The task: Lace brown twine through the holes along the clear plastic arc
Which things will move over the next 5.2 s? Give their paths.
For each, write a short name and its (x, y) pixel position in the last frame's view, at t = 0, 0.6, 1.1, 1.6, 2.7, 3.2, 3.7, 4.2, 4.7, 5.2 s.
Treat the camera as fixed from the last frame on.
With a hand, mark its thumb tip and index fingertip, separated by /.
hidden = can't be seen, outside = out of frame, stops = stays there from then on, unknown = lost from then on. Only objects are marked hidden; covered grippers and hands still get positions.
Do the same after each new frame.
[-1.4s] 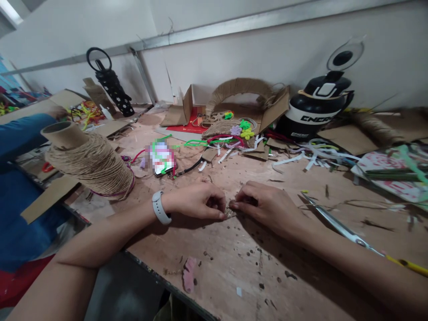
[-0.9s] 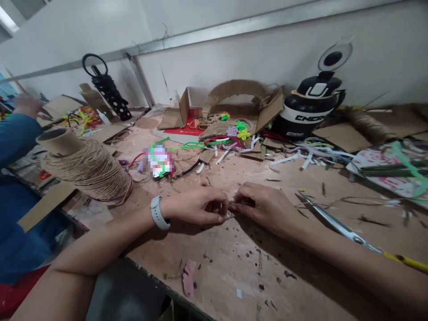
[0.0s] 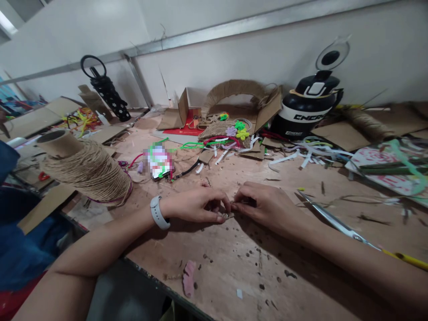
clear glossy arc: (230, 216) (231, 214) (232, 214) (234, 214) (234, 215) (233, 213) (233, 214) (233, 213) (235, 211) (239, 209)
brown twine strand: (230, 211) (230, 209) (230, 210) (231, 209) (230, 209) (230, 209) (229, 209) (231, 206) (233, 204) (234, 202)
left hand: (226, 221)/(229, 215) (226, 222)/(228, 215) (228, 222)/(228, 215) (233, 223)/(227, 214) (233, 218)/(223, 205) (229, 217)/(222, 208) (228, 218)/(222, 211) (231, 209)/(224, 204) (232, 207)/(227, 205) (232, 207)/(227, 206)
right hand: (236, 203)/(237, 205) (235, 203)/(239, 204) (235, 201)/(239, 203) (235, 202)/(241, 203) (236, 202)/(240, 202) (234, 202)/(239, 202) (235, 202)/(240, 202) (238, 202)/(240, 200) (241, 200)/(245, 200) (241, 196)/(245, 197)

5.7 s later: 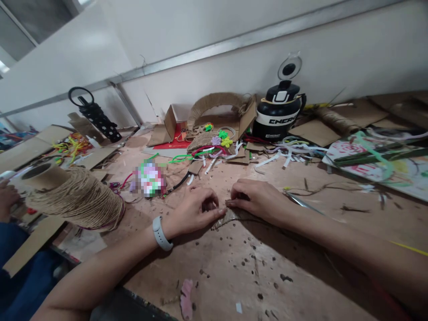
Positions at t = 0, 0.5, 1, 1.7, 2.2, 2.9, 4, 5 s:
clear glossy arc: (233, 216) (233, 215) (234, 216) (237, 215) (238, 215) (239, 214) (246, 214) (247, 214)
brown twine strand: (225, 207) (227, 206) (227, 206) (227, 206) (228, 206) (230, 204) (238, 203) (239, 200)
left hand: (227, 212)/(219, 210) (227, 211)/(223, 210) (226, 210)/(225, 211) (226, 210)/(227, 209) (226, 210)/(224, 212) (228, 209)/(225, 210) (229, 206)/(224, 210) (233, 203)/(233, 198)
right hand: (229, 202)/(234, 202) (231, 201)/(230, 205) (231, 202)/(231, 205) (232, 203)/(231, 205) (235, 202)/(234, 204) (235, 202)/(233, 202) (246, 204)/(248, 201) (245, 198)/(249, 197)

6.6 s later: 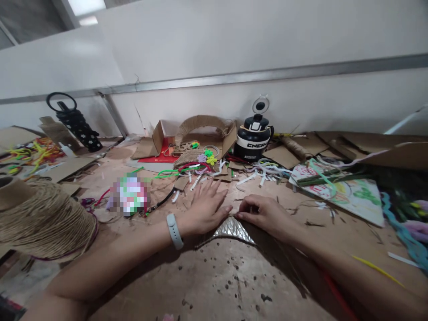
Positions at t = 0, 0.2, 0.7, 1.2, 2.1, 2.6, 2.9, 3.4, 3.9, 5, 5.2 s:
clear glossy arc: (238, 230) (241, 232) (247, 234) (245, 232) (245, 229) (247, 229) (246, 229) (244, 232) (239, 236) (239, 251) (239, 251)
brown twine strand: (233, 215) (236, 216) (242, 216) (241, 217) (244, 214) (246, 215) (246, 216) (246, 217) (244, 220) (247, 227) (248, 228)
left hand: (231, 208)/(228, 192) (236, 212)/(236, 193) (236, 214)/(238, 193) (236, 214)/(238, 195) (240, 214)/(244, 195) (240, 215)/(244, 196) (239, 214)/(243, 200) (241, 215)/(242, 215) (241, 220)/(240, 216) (245, 230)/(237, 223) (244, 231)/(238, 224)
right hand: (237, 214)/(241, 215) (237, 214)/(241, 216) (246, 214)/(250, 218) (247, 217)/(250, 221) (251, 214)/(252, 217) (254, 217)/(255, 220) (253, 216)/(254, 219) (252, 218)/(253, 220) (250, 220)/(251, 223) (251, 227)/(250, 229) (253, 229)/(256, 231)

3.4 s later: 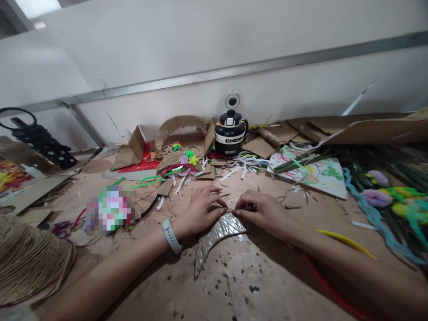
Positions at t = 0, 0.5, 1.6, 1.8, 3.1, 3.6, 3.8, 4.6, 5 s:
clear glossy arc: (229, 226) (225, 231) (226, 246) (226, 246) (227, 248) (227, 248) (227, 249) (236, 239) (227, 236)
brown twine strand: (230, 210) (229, 214) (231, 221) (233, 221) (232, 221) (240, 219) (240, 219) (243, 218) (231, 219)
left hand: (225, 210)/(226, 210) (226, 215)/(225, 211) (229, 224)/(222, 219) (229, 225)/(223, 219) (228, 222)/(224, 217) (232, 227)/(243, 221) (232, 227)/(241, 222) (247, 258)/(238, 225) (242, 255)/(219, 231)
right hand: (235, 211)/(237, 213) (233, 214)/(235, 216) (234, 220)/(234, 223) (237, 222)/(241, 223) (237, 219)/(238, 216) (246, 219)/(246, 219) (246, 220)/(246, 222) (249, 221)/(252, 219) (239, 216)/(245, 221)

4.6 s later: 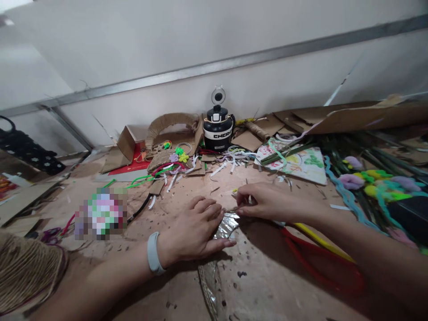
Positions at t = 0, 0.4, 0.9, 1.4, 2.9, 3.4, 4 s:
clear glossy arc: (224, 229) (216, 227) (206, 246) (207, 246) (215, 257) (214, 256) (216, 265)
brown twine strand: (231, 210) (219, 211) (221, 214) (222, 214) (222, 213) (225, 212) (230, 209)
left hand: (233, 246)/(226, 217) (228, 243)/(209, 223) (217, 217)/(217, 213) (218, 215)/(219, 215) (221, 215)/(219, 214) (221, 216)/(224, 214) (228, 227)/(233, 205)
right hand: (236, 211)/(240, 209) (227, 207)/(233, 212) (226, 211)/(232, 215) (227, 212)/(233, 216) (226, 213)/(228, 211) (232, 210)/(237, 212) (232, 211)/(236, 210)

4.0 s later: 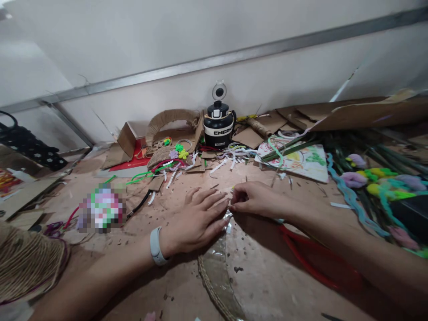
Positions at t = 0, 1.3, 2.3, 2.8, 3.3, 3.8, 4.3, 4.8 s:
clear glossy arc: (213, 260) (215, 270) (212, 267) stops
left hand: (227, 223)/(232, 202) (244, 253)/(241, 206) (239, 239)/(233, 205) (245, 244)/(238, 205) (247, 240)/(239, 209) (244, 233)/(240, 206) (244, 242)/(236, 205) (245, 240)/(238, 206)
right hand: (232, 208)/(236, 207) (237, 206)/(241, 207) stops

